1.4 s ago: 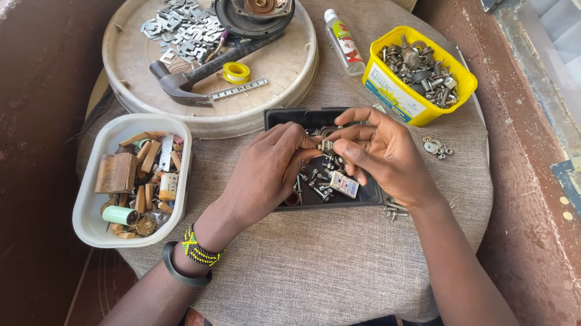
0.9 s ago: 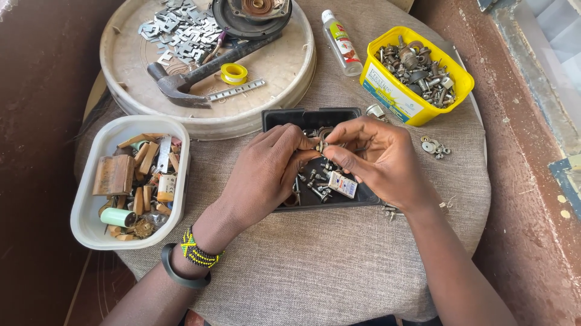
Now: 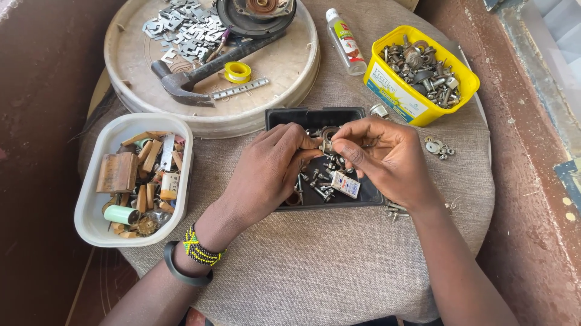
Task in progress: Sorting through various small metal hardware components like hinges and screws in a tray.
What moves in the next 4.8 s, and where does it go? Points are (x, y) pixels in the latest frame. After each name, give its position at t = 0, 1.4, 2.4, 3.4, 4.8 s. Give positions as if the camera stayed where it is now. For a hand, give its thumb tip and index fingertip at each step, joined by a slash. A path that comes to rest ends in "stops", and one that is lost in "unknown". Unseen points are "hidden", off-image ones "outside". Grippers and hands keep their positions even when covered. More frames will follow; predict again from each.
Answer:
right hand: (339, 146)/(335, 139) (329, 155)/(326, 135) (332, 149)/(328, 137) (329, 157)/(326, 133) (335, 145)/(328, 122)

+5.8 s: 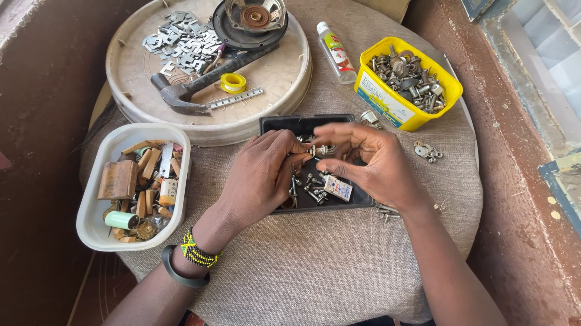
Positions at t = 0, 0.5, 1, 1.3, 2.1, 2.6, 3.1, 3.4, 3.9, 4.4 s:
metal bolt with washer: (315, 151) (313, 150) (314, 150) (314, 151) (313, 150) (302, 140) (304, 143) (308, 146) (314, 152) (323, 159)
small metal nut: (323, 150) (322, 149) (322, 149) (323, 151) (322, 151) (329, 155) (336, 158) (445, 140) (444, 148) hidden
left hand: (304, 152)/(299, 158) (303, 153)/(298, 159) (303, 152)/(298, 160) (303, 153)/(298, 161) (300, 151)/(297, 161) (294, 141)/(292, 152) (297, 146)/(293, 156) (292, 150)/(292, 157) (301, 157)/(303, 160) (312, 164)/(311, 165)
right hand: (316, 164)/(312, 131) (324, 152)/(318, 140) (322, 155)/(318, 136) (322, 159)/(321, 142) (323, 156)/(323, 140) (314, 166)/(314, 164) (337, 159)/(335, 154) (448, 140)/(451, 134) (449, 150)/(446, 145) (407, 159)/(402, 148)

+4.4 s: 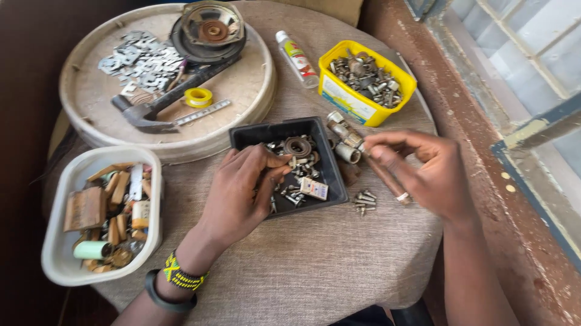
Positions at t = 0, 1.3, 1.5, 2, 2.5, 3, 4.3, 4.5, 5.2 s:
metal bolt with washer: (293, 162) (281, 159) (280, 162) (285, 158) (283, 159) (286, 163) (293, 164) (292, 165) (284, 162)
left hand: (283, 168)/(283, 169) (276, 158)/(281, 160) (275, 159)/(282, 170) (279, 158)/(281, 163) (273, 155)/(280, 163) (277, 160)/(283, 171) (284, 161)/(287, 163) (281, 162)/(286, 170) (275, 159)/(278, 167)
right hand: (373, 153)/(367, 144) (291, 159)/(278, 151) (292, 161)/(277, 158) (288, 159)/(281, 147) (295, 158)/(287, 139) (286, 171)/(286, 155) (289, 169)/(287, 157) (288, 170)/(287, 157) (285, 174)/(283, 157)

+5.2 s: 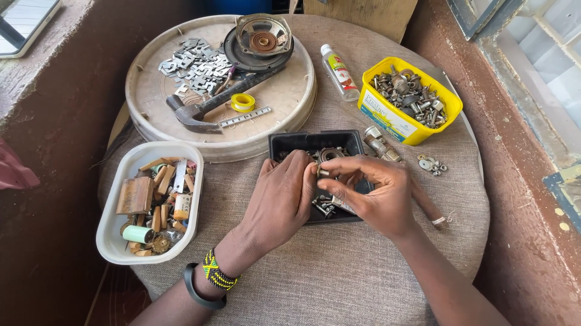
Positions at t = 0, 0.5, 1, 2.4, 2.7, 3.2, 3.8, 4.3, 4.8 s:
metal bolt with washer: (321, 172) (324, 174) (329, 175) (324, 174) (326, 174) (332, 169) (330, 177) stops
left hand: (314, 168)/(314, 176) (316, 168)/(316, 183) (321, 167)/(322, 177) (316, 169)/(316, 186) (318, 167)/(318, 185) (322, 170)/(325, 171) (320, 169)/(324, 174) (326, 173)/(328, 176) (321, 167)/(324, 181)
right hand: (322, 184)/(322, 167) (322, 180)/(320, 161) (324, 181)/(324, 160) (328, 180)/(327, 166) (324, 183)/(327, 164) (332, 178)/(335, 161) (327, 184)/(331, 168) (331, 181)/(338, 167) (334, 182)/(336, 161)

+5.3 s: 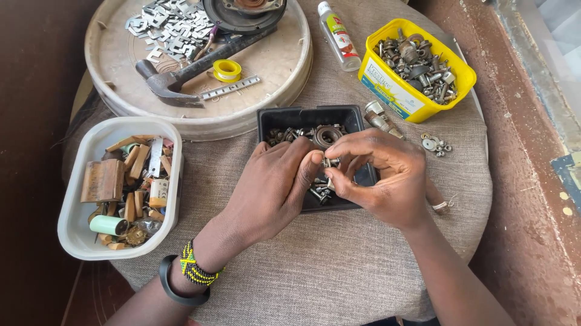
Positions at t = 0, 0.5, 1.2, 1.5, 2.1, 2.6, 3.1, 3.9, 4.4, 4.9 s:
left hand: (317, 153)/(319, 165) (319, 154)/(326, 154) (321, 157)/(323, 157) (318, 155)/(319, 163) (319, 154)/(313, 165) (318, 153)/(314, 163) (319, 154)/(316, 163) (315, 154)/(315, 164) (330, 165)/(317, 151) (330, 159)/(330, 148)
right hand: (327, 170)/(331, 153) (326, 171)/(329, 148) (327, 172)/(330, 152) (327, 174)/(326, 145) (326, 169)/(326, 146) (321, 174)/(325, 144) (325, 167)/(325, 147) (323, 168)/(320, 152) (327, 158)/(335, 145) (325, 161)/(329, 143)

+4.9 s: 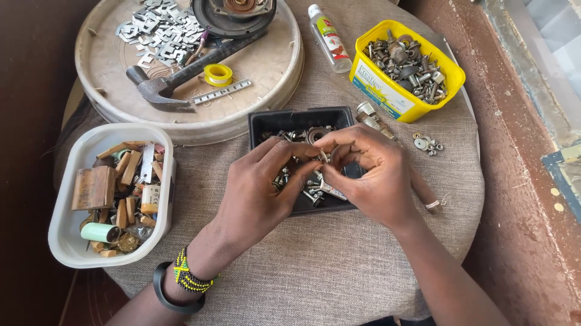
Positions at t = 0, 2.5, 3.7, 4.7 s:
metal bolt with washer: (324, 158) (325, 144) (313, 155) (315, 155)
left hand: (321, 161)/(321, 150) (309, 174)/(311, 165) (303, 156)/(301, 163) (304, 157)/(304, 163)

